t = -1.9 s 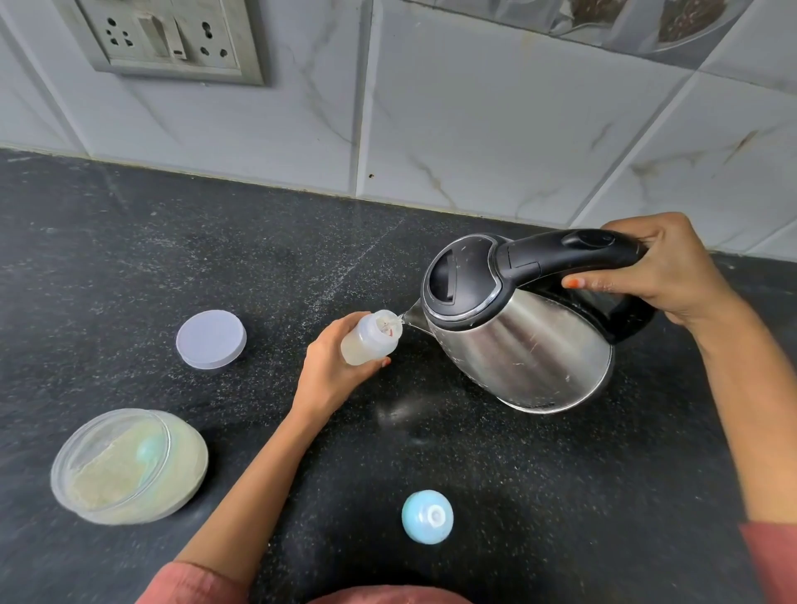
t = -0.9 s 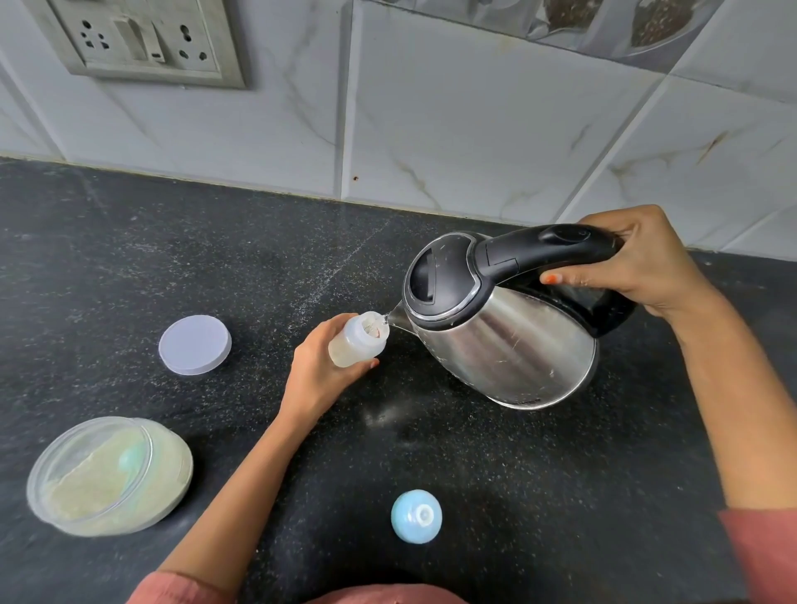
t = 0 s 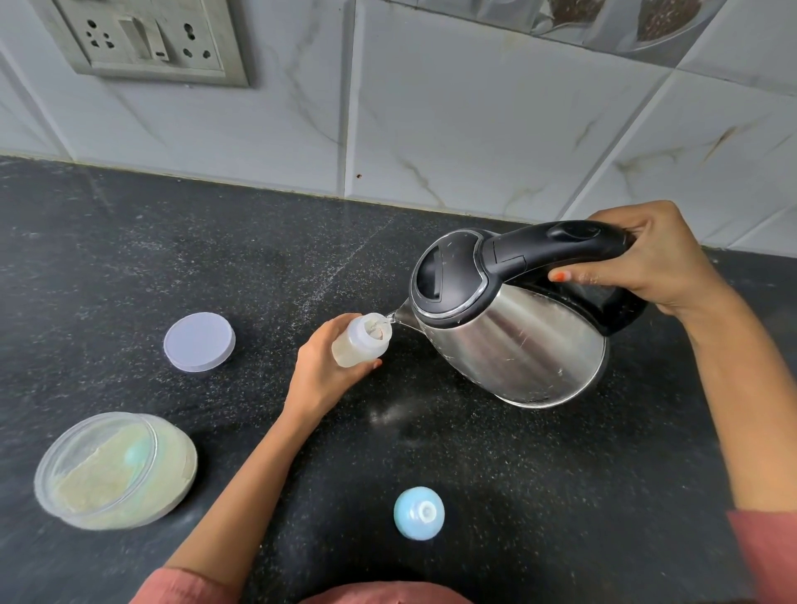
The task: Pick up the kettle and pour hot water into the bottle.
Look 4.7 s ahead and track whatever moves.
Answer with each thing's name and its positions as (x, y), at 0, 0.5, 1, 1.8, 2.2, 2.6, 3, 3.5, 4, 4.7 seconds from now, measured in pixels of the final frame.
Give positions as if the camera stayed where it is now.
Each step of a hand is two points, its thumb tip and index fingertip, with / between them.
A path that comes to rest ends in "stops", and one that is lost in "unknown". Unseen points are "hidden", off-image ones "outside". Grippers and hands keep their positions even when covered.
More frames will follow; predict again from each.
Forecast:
steel electric kettle: (513, 319) (515, 320) (517, 320) (519, 323) (519, 322) (519, 321) (519, 323) (518, 328) (536, 332) (553, 305)
translucent baby bottle: (361, 340) (361, 342) (363, 343) (362, 342) (361, 342) (363, 342) (363, 343) (370, 341) (379, 345) (395, 351)
left hand: (378, 364)/(361, 317) (379, 366)/(361, 320) (380, 366)/(363, 320) (380, 365)/(363, 319) (378, 364)/(361, 318) (381, 366)/(363, 319) (382, 365)/(365, 319) (390, 365)/(371, 318) (396, 367)/(380, 319) (412, 375)/(395, 327)
right hand: (557, 279)/(559, 249) (558, 282)/(557, 248) (562, 281)/(562, 250) (564, 283)/(563, 251) (562, 283)/(560, 249) (563, 282)/(566, 248) (567, 284)/(565, 247) (568, 310)/(572, 250) (613, 308)/(625, 282) (659, 271)/(649, 275)

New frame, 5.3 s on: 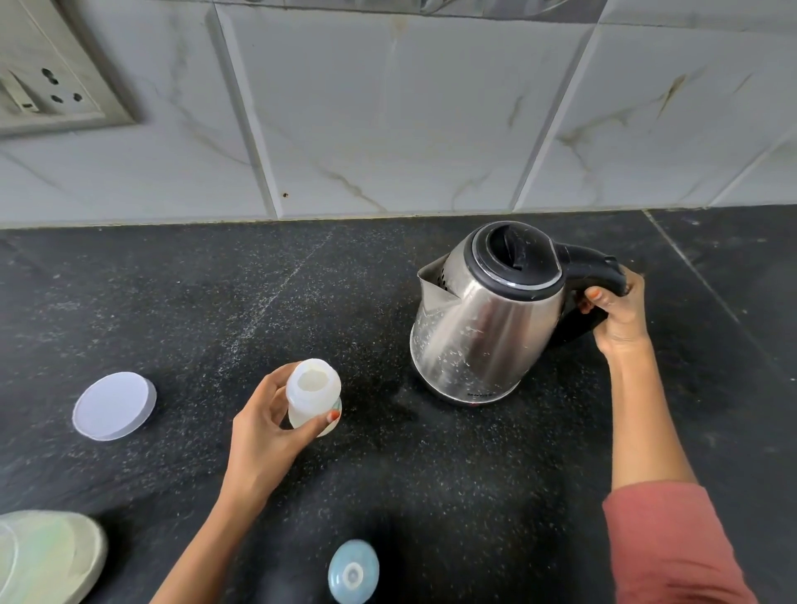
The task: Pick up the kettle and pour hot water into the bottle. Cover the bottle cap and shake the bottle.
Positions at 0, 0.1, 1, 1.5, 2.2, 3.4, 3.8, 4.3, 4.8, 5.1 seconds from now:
steel electric kettle: (491, 315) (487, 311) (477, 302) stops
translucent baby bottle: (314, 395) (317, 397) (302, 436) (262, 541) (247, 570) (239, 583) (241, 579) (247, 574) (239, 586) (241, 582)
blue bottle cap with clear dome: (354, 572) (354, 572) (354, 572) (354, 572) (354, 558) (226, 575) (242, 557) (240, 563) (237, 565) (247, 554)
left hand: (339, 420)/(313, 372) (340, 424)/(315, 372) (328, 459)/(298, 408) (293, 563)/(254, 507) (277, 599)/(244, 539) (274, 586)/(243, 526) (277, 584)/(242, 526) (279, 583)/(248, 522) (275, 587)/(239, 530) (276, 582)/(240, 529)
right hand: (592, 277)/(581, 261) (593, 275)/(576, 263) (574, 286)/(597, 255) (430, 457)/(429, 447) (334, 581)/(346, 513) outside/(229, 516) outside/(247, 515) outside/(236, 514) outside/(230, 523) outside/(247, 515)

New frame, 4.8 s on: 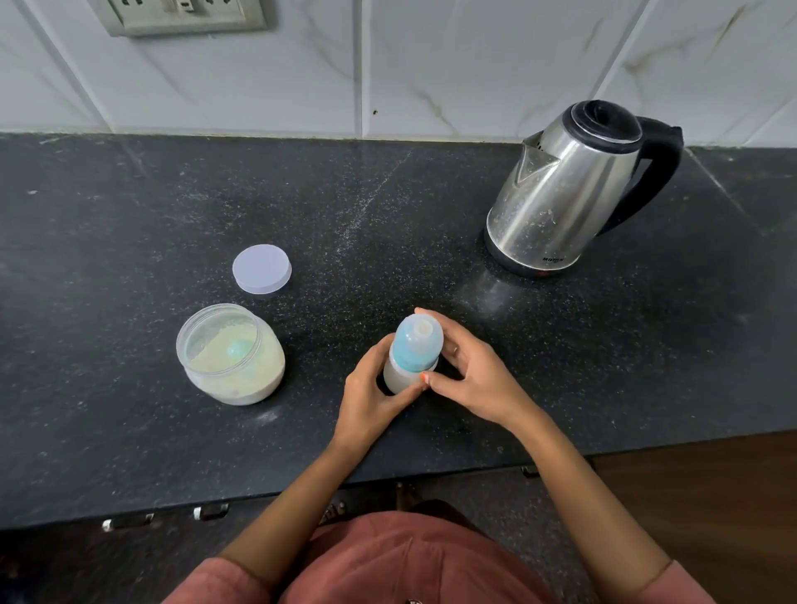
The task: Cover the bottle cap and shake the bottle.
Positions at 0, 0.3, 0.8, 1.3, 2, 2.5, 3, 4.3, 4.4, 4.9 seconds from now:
translucent baby bottle: (403, 372) (401, 374) (401, 373) (401, 375) (404, 375) (403, 375) (404, 374) (465, 357) (465, 364) (500, 325)
blue bottle cap with clear dome: (417, 342) (416, 343) (417, 342) (416, 343) (418, 343) (417, 344) (418, 343) (503, 298) (503, 302) (556, 288)
left hand: (426, 379)/(406, 330) (421, 381)/(405, 331) (421, 381)/(405, 332) (422, 383)/(403, 332) (423, 381)/(408, 333) (422, 385)/(409, 335) (427, 382)/(417, 333) (377, 327)/(361, 290) (379, 327)/(363, 289) (379, 333)/(362, 298)
right hand: (417, 380)/(413, 313) (393, 377)/(410, 321) (393, 374)/(408, 321) (394, 375)/(407, 320) (394, 375)/(424, 333) (398, 381)/(400, 326) (391, 369)/(408, 325) (471, 341)/(460, 329) (473, 345)/(461, 333) (509, 308)/(507, 300)

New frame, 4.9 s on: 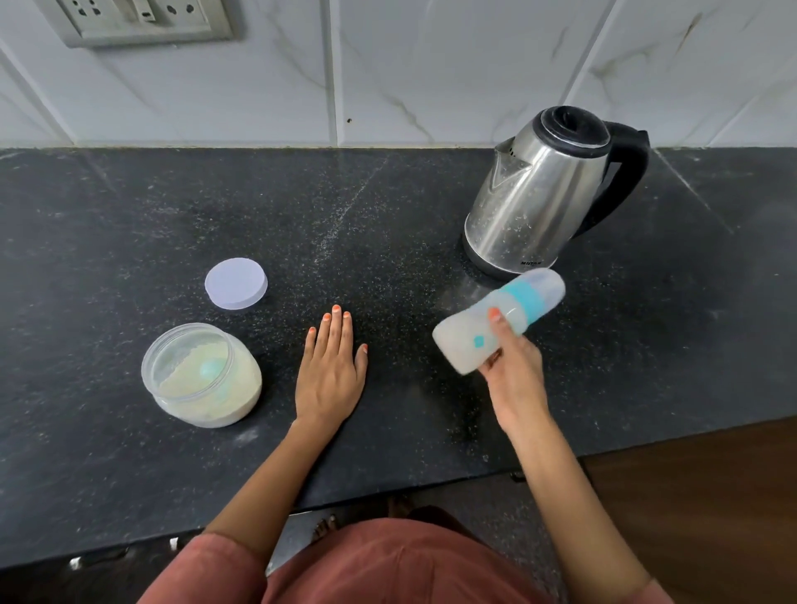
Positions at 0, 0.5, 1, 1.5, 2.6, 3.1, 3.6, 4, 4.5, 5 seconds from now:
translucent baby bottle: (479, 333) (439, 353) (433, 370) (470, 329) (449, 343) (424, 389) (457, 339) (467, 336) (477, 330) (430, 395)
blue bottle cap with clear dome: (533, 294) (491, 303) (472, 304) (528, 295) (504, 297) (447, 321) (506, 288) (516, 290) (536, 301) (457, 329)
right hand: (488, 315)/(486, 308) (451, 329)/(444, 320) (442, 350)/(436, 337) (478, 317)/(479, 305) (458, 331)/(454, 317) (421, 378)/(419, 360) (466, 318)/(464, 308) (471, 312)/(473, 307) (481, 312)/(482, 305) (428, 383)/(426, 367)

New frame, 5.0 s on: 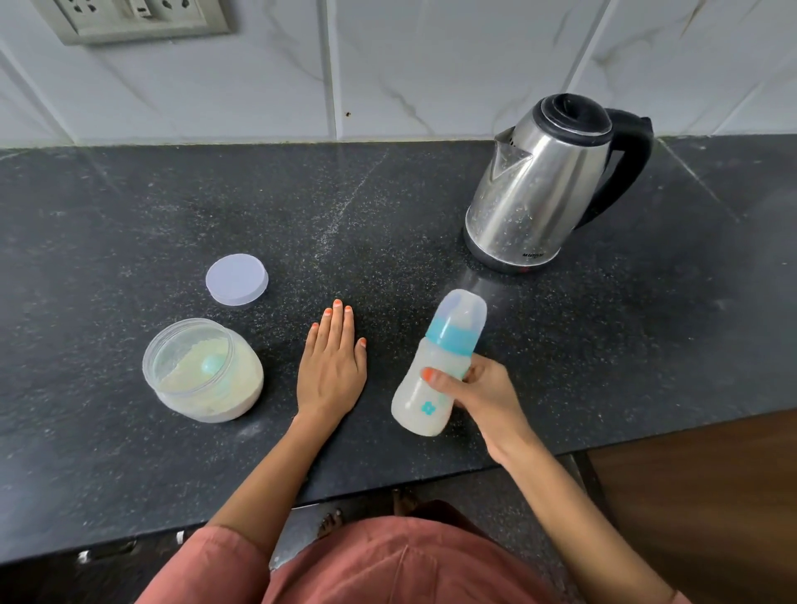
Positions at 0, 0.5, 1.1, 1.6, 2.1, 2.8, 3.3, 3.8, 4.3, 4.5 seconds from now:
translucent baby bottle: (430, 387) (463, 344) (419, 389) (422, 385) (461, 326) (449, 344) (455, 332) (416, 385) (428, 362) (430, 357)
blue bottle cap with clear dome: (457, 321) (511, 294) (441, 318) (447, 315) (517, 290) (495, 292) (512, 291) (440, 316) (464, 300) (472, 300)
right hand: (428, 375)/(426, 360) (470, 323)/(467, 316) (409, 376)/(411, 359) (414, 370)/(419, 353) (468, 306)/(469, 299) (457, 322)/(453, 314) (460, 313)/(460, 306) (413, 369)/(410, 356) (432, 339)/(427, 332) (435, 338)/(430, 330)

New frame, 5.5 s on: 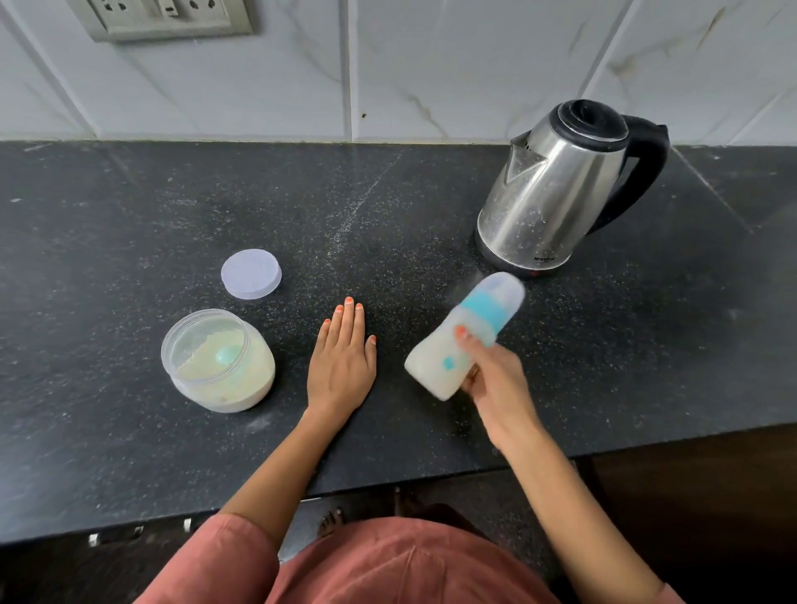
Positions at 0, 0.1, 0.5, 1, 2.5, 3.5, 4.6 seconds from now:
translucent baby bottle: (450, 354) (465, 330) (474, 325) (435, 361) (456, 336) (434, 363) (424, 385)
blue bottle cap with clear dome: (494, 300) (521, 293) (534, 290) (475, 299) (509, 288) (471, 301) (453, 317)
right hand: (457, 332)/(452, 323) (474, 314)/(469, 306) (479, 309)/(481, 301) (433, 343)/(438, 328) (460, 320)/(457, 308) (437, 346)/(434, 333) (424, 371)/(420, 357)

